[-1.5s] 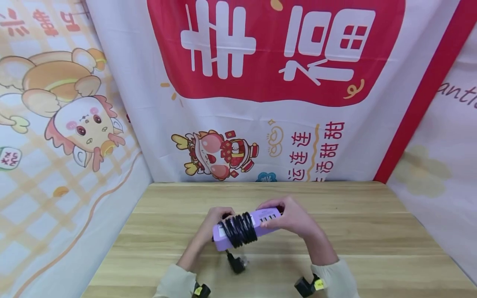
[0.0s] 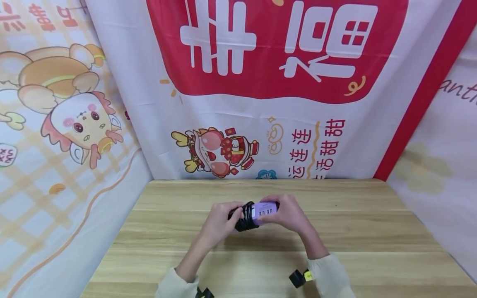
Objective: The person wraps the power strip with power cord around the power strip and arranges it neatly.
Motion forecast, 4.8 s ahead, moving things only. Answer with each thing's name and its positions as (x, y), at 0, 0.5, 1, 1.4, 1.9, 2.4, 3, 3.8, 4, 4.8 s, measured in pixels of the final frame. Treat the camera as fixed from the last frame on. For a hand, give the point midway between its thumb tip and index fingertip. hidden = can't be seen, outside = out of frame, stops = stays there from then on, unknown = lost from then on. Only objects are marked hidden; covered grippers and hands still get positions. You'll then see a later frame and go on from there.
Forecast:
purple power strip with black cord: (250, 215) (257, 199) (259, 195) (241, 209) (238, 215) (233, 225) (231, 245) (246, 214) (246, 215) (247, 219)
left hand: (242, 208) (253, 212) (258, 225) (244, 221) (248, 223) (231, 220) (232, 222) (247, 212) (250, 213) (249, 218)
right hand: (254, 210) (264, 195) (266, 191) (252, 203) (247, 206) (243, 218) (238, 235) (246, 214) (248, 214) (259, 214)

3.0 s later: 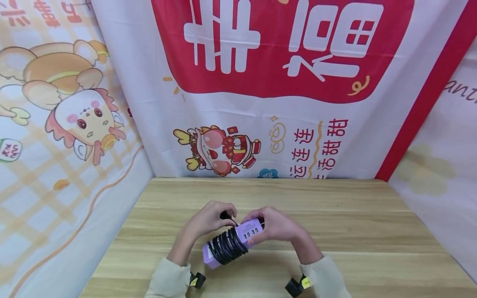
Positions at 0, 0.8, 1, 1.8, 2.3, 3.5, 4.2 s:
purple power strip with black cord: (233, 243) (248, 213) (247, 214) (249, 218) stops
left hand: (234, 220) (249, 211) (251, 211) (251, 216) (248, 214) (234, 216) (233, 218)
right hand: (240, 233) (248, 212) (250, 213) (260, 213) (261, 207) (255, 211) (257, 211)

